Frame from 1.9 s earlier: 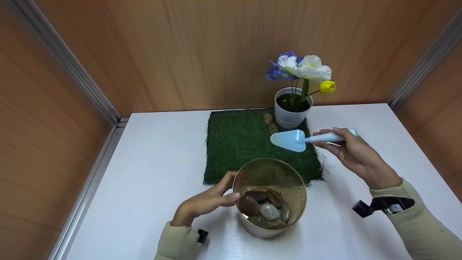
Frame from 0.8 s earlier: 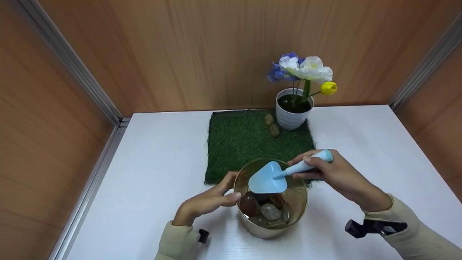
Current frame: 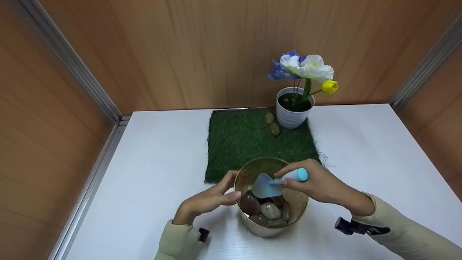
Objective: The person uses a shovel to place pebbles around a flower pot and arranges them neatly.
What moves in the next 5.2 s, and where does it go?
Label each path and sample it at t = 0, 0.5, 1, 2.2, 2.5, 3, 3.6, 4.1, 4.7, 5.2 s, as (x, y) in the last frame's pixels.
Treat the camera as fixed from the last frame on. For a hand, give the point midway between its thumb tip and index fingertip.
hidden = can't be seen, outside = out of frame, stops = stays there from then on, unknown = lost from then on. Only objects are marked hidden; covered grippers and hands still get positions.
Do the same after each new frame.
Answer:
light blue toy shovel: (276, 182) (269, 187) (267, 188) (263, 193) (263, 193) (263, 194) (262, 199) (267, 198) (278, 197) (281, 196)
reddish-brown pebble: (250, 204) (250, 204) (250, 204) (250, 204) (250, 204) (247, 207) (251, 212) (254, 213) (259, 210) (259, 209)
right hand: (275, 181) (265, 185) (263, 185) (258, 185) (259, 184) (258, 184) (257, 189) (263, 186) (283, 179) (289, 176)

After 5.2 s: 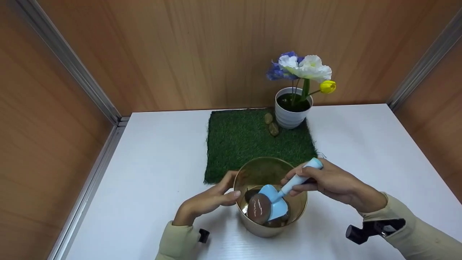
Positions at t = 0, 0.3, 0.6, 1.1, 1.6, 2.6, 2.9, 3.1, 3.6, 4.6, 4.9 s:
light blue toy shovel: (280, 195) (282, 191) (289, 181) (305, 154) (313, 140) (307, 138) (306, 138) (306, 136) (313, 134) (316, 138) (305, 148)
reddish-brown pebble: (258, 208) (259, 204) (265, 191) (280, 159) (289, 140) (288, 138) stops
right hand: (288, 176) (292, 172) (301, 162) (319, 140) (325, 130) (315, 132) (313, 131) (313, 130) (319, 128) (333, 129) (323, 138)

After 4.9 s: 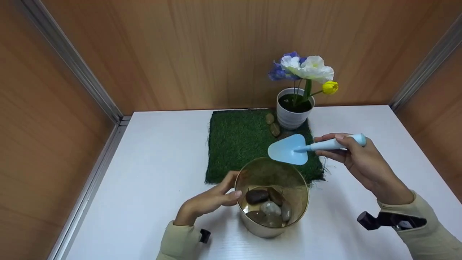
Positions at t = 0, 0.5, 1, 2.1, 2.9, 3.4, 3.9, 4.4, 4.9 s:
light blue toy shovel: (307, 148) (289, 166) (278, 182) (269, 201) (269, 204) (267, 206) (266, 208) (267, 205) (271, 201)
right hand: (325, 139) (300, 155) (278, 179) (261, 202) (261, 197) (260, 199) (260, 198) (262, 191) (271, 185)

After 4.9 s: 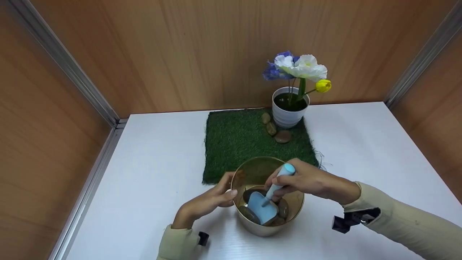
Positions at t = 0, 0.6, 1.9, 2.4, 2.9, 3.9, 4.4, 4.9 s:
light blue toy shovel: (267, 199) (271, 195) (271, 191) (271, 189) (272, 187) (293, 166) (309, 146) (321, 137)
olive-brown pebble: (249, 214) (249, 211) (247, 204) (246, 202) (245, 199) (265, 171) (281, 148) (295, 137)
right hand: (266, 184) (275, 178) (281, 173) (280, 173) (281, 171) (308, 151) (325, 135) (334, 128)

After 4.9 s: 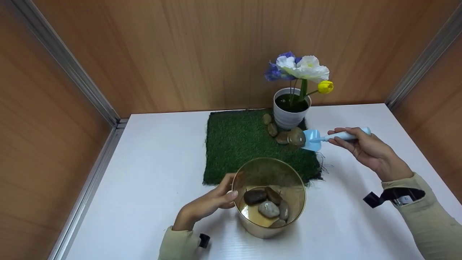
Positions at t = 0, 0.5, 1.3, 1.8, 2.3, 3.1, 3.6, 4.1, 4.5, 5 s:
light blue toy shovel: (323, 139) (326, 141) (327, 137) (333, 134) (331, 141) (311, 155) (283, 179) (278, 188) (279, 207) (277, 209)
right hand: (336, 129) (336, 134) (334, 131) (342, 130) (345, 134) (327, 144) (287, 173) (275, 188) (274, 207) (271, 205)

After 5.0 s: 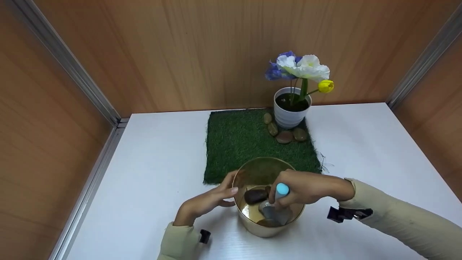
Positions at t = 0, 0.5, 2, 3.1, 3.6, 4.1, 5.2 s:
light blue toy shovel: (277, 208) (275, 207) (268, 203) (273, 196) stops
large olive-gray pebble: hidden hidden (255, 218) (256, 213) (254, 211) (253, 209) (252, 206)
right hand: (272, 204) (267, 204) (263, 191) (276, 179) (280, 176) (282, 174) (284, 175)

